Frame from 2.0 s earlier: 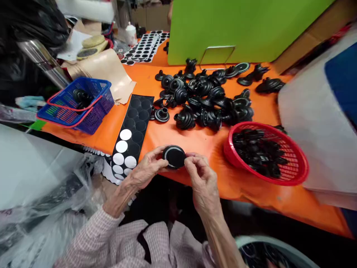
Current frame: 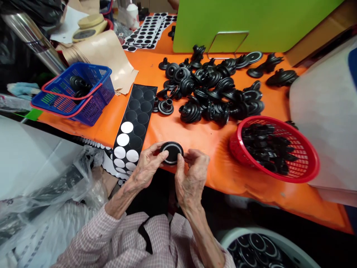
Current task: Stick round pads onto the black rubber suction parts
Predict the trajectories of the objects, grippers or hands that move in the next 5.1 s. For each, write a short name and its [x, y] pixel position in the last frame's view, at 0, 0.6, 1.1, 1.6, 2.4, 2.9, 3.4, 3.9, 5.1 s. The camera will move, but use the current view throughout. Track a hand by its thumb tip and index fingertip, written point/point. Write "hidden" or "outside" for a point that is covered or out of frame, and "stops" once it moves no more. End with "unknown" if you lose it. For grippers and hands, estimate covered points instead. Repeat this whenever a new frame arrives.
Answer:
black rubber suction part: [172, 153] [97, 85] [90, 84] stops
black rubber suction part: [166, 106] [166, 106] [151, 105] [171, 136] [178, 139] [178, 139] hidden hidden [179, 138]
black rubber suction part: hidden hidden hidden hidden [188, 119] [200, 121] [197, 131] [196, 136] [207, 144]
round black pad: [172, 153] [97, 84] [90, 83] stops
left hand: [171, 151]/[171, 144] [63, 70]/[68, 69] [143, 118]/[134, 100] [163, 98]/[161, 88] [193, 110]/[189, 107] [208, 113]/[203, 115] [207, 130]/[195, 124] [202, 128]/[193, 127] [174, 143]/[177, 137]
right hand: [181, 154]/[186, 153] [85, 73]/[90, 79] [166, 107]/[158, 103] [177, 136]/[169, 139] [187, 122]/[187, 113] [192, 131]/[211, 107] [193, 137]/[199, 125] [187, 142]/[198, 123] [221, 112]/[217, 102]

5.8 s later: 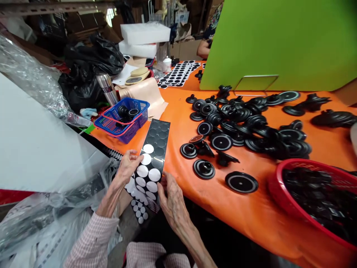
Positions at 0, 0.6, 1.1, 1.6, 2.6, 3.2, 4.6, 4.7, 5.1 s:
black rubber suction part: [204, 169] [204, 169] [204, 169] [204, 169] [199, 175] [200, 188] [193, 186] [193, 187] [179, 179]
round black pad: hidden [161, 167] [183, 162] [177, 177] [215, 198] [201, 188] [194, 187] [193, 188] [179, 178]
left hand: [144, 156]/[139, 153] [152, 157]/[155, 147] [148, 154]/[146, 151] [184, 176]/[178, 180] [201, 171]/[205, 173] [203, 196]/[204, 178] [197, 188]/[194, 179] [196, 188]/[194, 179] [177, 173]/[178, 168]
right hand: [161, 184]/[159, 173] [154, 169]/[158, 165] [184, 164]/[179, 168] [188, 194]/[187, 184] [236, 206]/[238, 196] [220, 194]/[215, 198] [208, 194]/[207, 196] [207, 193]/[209, 193] [183, 174]/[185, 181]

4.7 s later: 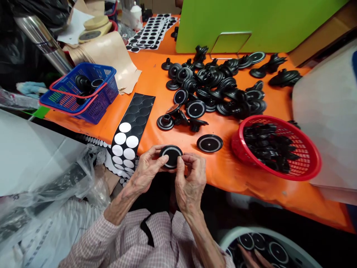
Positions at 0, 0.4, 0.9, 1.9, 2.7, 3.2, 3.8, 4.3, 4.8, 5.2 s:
black rubber suction part: [171, 156] [158, 151] [95, 83] stops
black rubber suction part: [165, 122] [165, 122] [165, 122] [165, 122] [165, 120] [172, 137] [174, 144] [173, 145] [172, 146] [168, 145]
round black pad: [171, 156] [158, 151] [96, 82] stops
round black pad: hidden hidden hidden [150, 128] [178, 144] [180, 147] [175, 145] [174, 145] [173, 146] [168, 145]
left hand: [170, 155]/[168, 148] [150, 144]/[152, 140] [65, 85]/[70, 85] [126, 126]/[125, 123] [170, 120]/[168, 111] [169, 130]/[173, 130] [171, 141]/[178, 135] [172, 141]/[179, 137] [173, 142]/[177, 138] [168, 142]/[169, 138]
right hand: [180, 158]/[182, 158] [156, 145]/[159, 151] [97, 77]/[99, 83] [149, 125]/[147, 133] [187, 145]/[186, 150] [193, 144]/[187, 149] [186, 143]/[183, 148] [184, 144]/[182, 148] [182, 146]/[181, 149] [173, 145]/[175, 144]

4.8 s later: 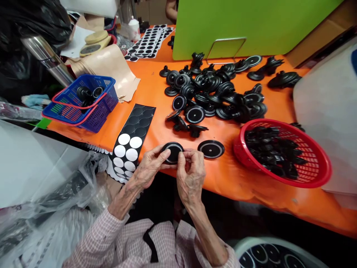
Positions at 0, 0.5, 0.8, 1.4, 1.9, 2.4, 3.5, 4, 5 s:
black rubber suction part: [173, 153] [168, 153] [152, 143] [81, 85] [81, 85] hidden hidden hidden hidden
black rubber suction part: [211, 149] [211, 149] [211, 149] [211, 149] [211, 149] [211, 149] [199, 153] [191, 161] [188, 163]
long sheet of round pads: [131, 136] [131, 136] [131, 136] [129, 142] [135, 141] [139, 143] stops
round black pad: [173, 153] [168, 153] [153, 143] [81, 84] [81, 84] hidden hidden hidden hidden
round black pad: hidden hidden hidden hidden [139, 133] [152, 139] [217, 175] [200, 168] [189, 164]
left hand: [172, 151]/[177, 146] [168, 151]/[168, 146] [143, 135]/[148, 132] [125, 138]/[120, 132] [129, 136]/[128, 141] [138, 135]/[134, 139] [206, 156]/[198, 148] [193, 168]/[193, 153] [192, 171]/[193, 157]
right hand: [183, 154]/[181, 157] [173, 153]/[175, 152] [143, 130]/[148, 143] [131, 137]/[132, 131] [130, 132]/[131, 131] [156, 140]/[148, 143] [230, 182]/[225, 179] [214, 168]/[211, 172] [200, 163]/[197, 168]

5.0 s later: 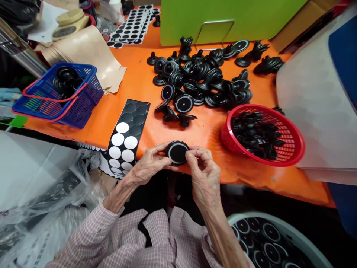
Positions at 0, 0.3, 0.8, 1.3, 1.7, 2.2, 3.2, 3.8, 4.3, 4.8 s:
black rubber suction part: [177, 153] [176, 153] [170, 150] [58, 74] [50, 75] hidden hidden hidden hidden hidden
black rubber suction part: [170, 115] [170, 115] [170, 115] [170, 115] [170, 115] [170, 115] [170, 115] [168, 119] [169, 143] [170, 147]
round black pad: [178, 153] [176, 153] [171, 150] [59, 73] [49, 74] hidden hidden hidden hidden hidden
round black pad: hidden hidden hidden hidden hidden [142, 129] [177, 149] [182, 150] [181, 150] [171, 148]
left hand: [180, 160]/[181, 146] [177, 154]/[179, 144] [169, 151]/[171, 142] [32, 73]/[33, 67] [127, 129]/[123, 128] [125, 126]/[130, 120] [178, 133]/[177, 136] [170, 118]/[167, 119] [170, 144]/[169, 134] [170, 152]/[170, 136]
right hand: [188, 152]/[186, 156] [186, 152]/[186, 155] [178, 150]/[181, 147] [58, 59]/[70, 67] [135, 139]/[134, 133] [137, 129]/[137, 130] [183, 146]/[181, 145] [193, 151]/[187, 151] [192, 147]/[191, 152] [181, 146]/[178, 150]

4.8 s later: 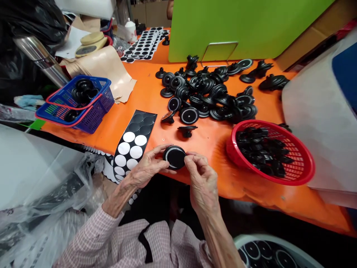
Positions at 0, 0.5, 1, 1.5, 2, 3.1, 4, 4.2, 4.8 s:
black rubber suction part: [175, 157] [174, 158] [173, 157] [164, 154] [66, 89] [74, 85] hidden hidden hidden
black rubber suction part: [187, 131] [187, 131] [187, 131] [187, 131] [187, 131] [187, 131] [186, 132] [189, 137] [175, 151]
long sheet of round pads: [132, 144] [132, 144] [132, 144] [132, 144] [132, 144] [139, 138] stops
round black pad: [176, 158] [175, 158] [173, 157] [164, 154] [66, 88] [74, 84] hidden hidden hidden
round black pad: hidden hidden hidden hidden hidden [150, 123] [196, 152] [199, 161] [184, 159]
left hand: [175, 163]/[175, 147] [172, 164]/[174, 146] [174, 156]/[173, 148] [163, 156]/[163, 147] [51, 92]/[53, 86] [133, 132]/[134, 134] [194, 121]/[184, 126] [196, 136]/[189, 131] [176, 157]/[178, 142]
right hand: [186, 157]/[183, 160] [184, 157]/[181, 161] [182, 158]/[180, 160] [172, 155]/[174, 152] [73, 72]/[81, 78] [156, 124]/[151, 130] [203, 157]/[200, 158] [208, 166]/[205, 164] [193, 156]/[192, 161]

